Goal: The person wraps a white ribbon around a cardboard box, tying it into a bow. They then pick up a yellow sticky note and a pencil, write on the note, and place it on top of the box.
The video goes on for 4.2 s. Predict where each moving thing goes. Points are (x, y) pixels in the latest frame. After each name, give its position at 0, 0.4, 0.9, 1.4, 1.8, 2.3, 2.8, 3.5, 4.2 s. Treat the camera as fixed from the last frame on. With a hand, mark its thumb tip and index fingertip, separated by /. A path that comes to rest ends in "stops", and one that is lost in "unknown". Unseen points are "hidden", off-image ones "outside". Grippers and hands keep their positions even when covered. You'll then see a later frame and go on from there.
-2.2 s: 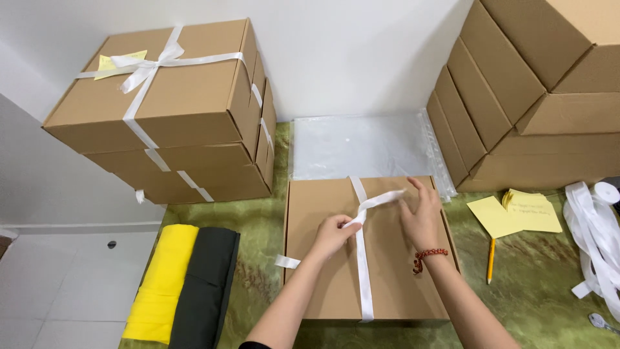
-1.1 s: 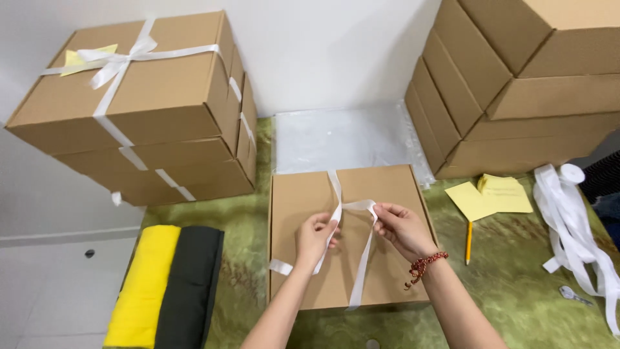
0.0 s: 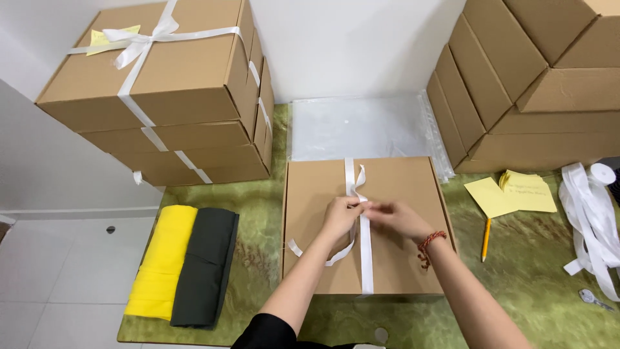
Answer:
white ribbon piece: (361, 208) (363, 227) (365, 230) (375, 229) (375, 228) (359, 223) (359, 215) (354, 216) (359, 224)
left hand: (367, 206)/(366, 209) (305, 212)/(284, 203) (304, 221)/(288, 238) (305, 229)/(287, 237) (362, 247)/(351, 221) (362, 267)/(363, 260) (352, 225)/(344, 219) (352, 210)/(355, 215) (363, 215)/(366, 218)
right hand: (360, 215)/(362, 211) (355, 234)/(354, 236) (362, 234)/(360, 234) (367, 233)/(366, 233) (369, 228)/(368, 229) (355, 214)/(350, 218) (354, 211)/(355, 212) (333, 187)/(335, 184) (357, 204)/(356, 202)

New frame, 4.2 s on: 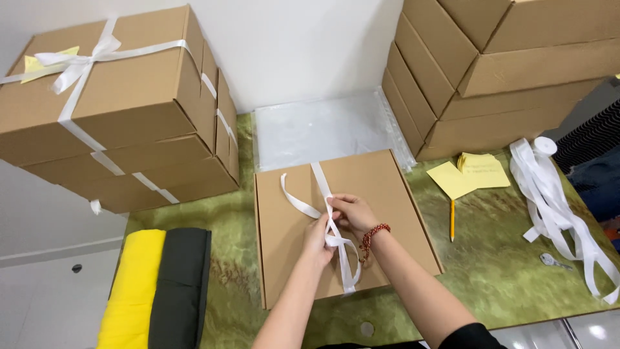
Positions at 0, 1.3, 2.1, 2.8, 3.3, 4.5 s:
white ribbon piece: (331, 221) (336, 230) (336, 232) (336, 236) (335, 233) (332, 231)
left hand: (334, 212)/(338, 214) (327, 225)/(325, 230) (336, 234)/(337, 229) (330, 240)/(321, 243) (323, 234)/(314, 237) (326, 236)/(323, 220)
right hand: (327, 201)/(327, 200) (338, 226)/(339, 232) (340, 213)/(342, 221) (336, 236)/(337, 231) (340, 228)/(337, 223) (350, 234)/(336, 232)

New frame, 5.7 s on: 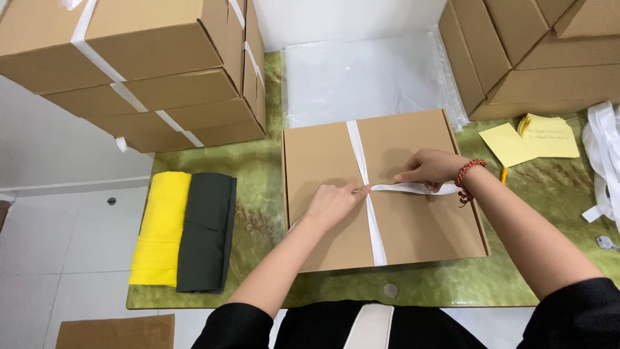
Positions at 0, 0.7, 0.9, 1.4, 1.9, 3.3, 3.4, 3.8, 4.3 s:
left hand: (348, 198)/(366, 193) (347, 191)/(368, 191) (351, 191)/(366, 192) (347, 198)/(336, 201) (354, 160)/(358, 168) (375, 198)/(384, 182) (376, 199)/(383, 184) (382, 198)/(383, 185) (379, 193)/(378, 180)
right hand: (403, 179)/(409, 185) (388, 180)/(387, 193) (381, 183)/(392, 197) (375, 199)/(384, 209) (372, 195)/(378, 209) (376, 198)/(361, 189) (376, 199)/(361, 190) (377, 201)/(361, 196) (376, 199)/(385, 184)

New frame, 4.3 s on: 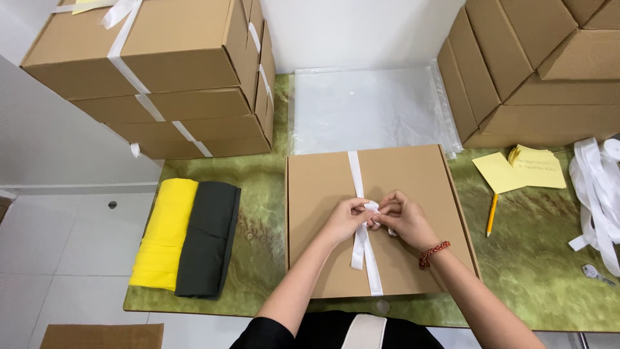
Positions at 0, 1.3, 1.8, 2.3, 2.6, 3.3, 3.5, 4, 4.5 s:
white ribbon piece: (368, 211) (369, 221) (369, 226) (367, 223) (371, 225) (368, 229) (366, 226) stops
left hand: (375, 215)/(375, 202) (376, 224)/(381, 214) (373, 230)/(373, 225) (370, 228)/(369, 230) (372, 227)/(372, 230) (363, 232)/(368, 230) (344, 228)/(350, 225) (348, 227)/(347, 213) (364, 224)/(364, 222)
right hand: (372, 220)/(381, 206) (374, 225)/(371, 220) (374, 222)/(372, 226) (377, 223)/(374, 222) (376, 221)/(376, 219) (374, 231)/(373, 230) (389, 225)/(389, 225) (385, 213)/(384, 214) (376, 229)/(376, 225)

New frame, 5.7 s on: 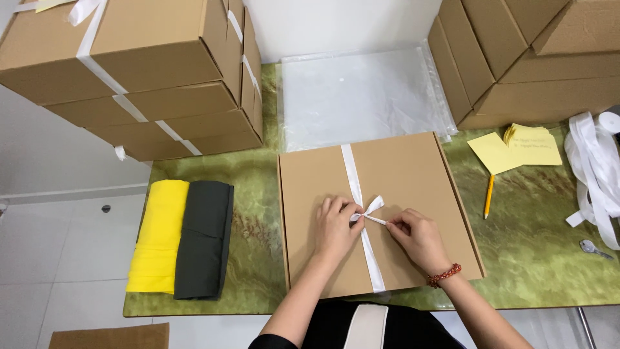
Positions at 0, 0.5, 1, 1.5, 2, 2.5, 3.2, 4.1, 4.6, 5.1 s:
left hand: (360, 219)/(359, 215) (360, 218)/(360, 214) (359, 217)/(360, 214) (360, 219)/(360, 214) (350, 217)/(356, 201) (346, 224)/(339, 193) (358, 244)/(358, 240) (358, 217)/(358, 214) (362, 216)/(358, 214) (369, 217)/(360, 210)
right hand: (390, 228)/(390, 226) (392, 236)/(392, 232) (384, 232)/(388, 231) (380, 227)/(386, 228) (364, 216)/(363, 210) (358, 216)/(361, 213) (357, 212)/(362, 214) (385, 232)/(378, 228) (384, 229)/(384, 218) (401, 224)/(397, 218)

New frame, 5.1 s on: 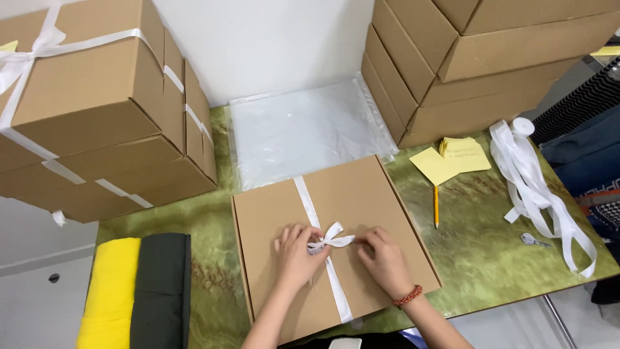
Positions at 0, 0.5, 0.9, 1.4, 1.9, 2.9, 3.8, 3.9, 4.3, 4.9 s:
yellow pencil: (436, 206) (436, 206) (440, 225) (442, 212) (441, 184) (358, 143) (368, 140) (364, 140) (363, 138) (345, 135)
yellow sticky note pad: (432, 166) (432, 166) (432, 166) (432, 166) (422, 191) (354, 190) (364, 211) (361, 215) (357, 226) (341, 215)
left hand: (329, 246)/(320, 240) (320, 217)/(316, 213) (311, 219)/(308, 207) (312, 212)/(295, 189) (311, 212)/(299, 189) (352, 195)/(352, 188) (381, 216)/(373, 190) (382, 220)/(371, 193) (359, 209)/(347, 189) (341, 221)/(330, 194)
right hand: (361, 248)/(357, 242) (422, 212)/(436, 207) (429, 237)/(449, 238) (434, 232)/(433, 234) (429, 204)/(447, 197) (370, 165)/(367, 165) (365, 171)/(356, 173) (363, 175)/(356, 178) (365, 174)/(358, 177) (348, 182)/(345, 186)

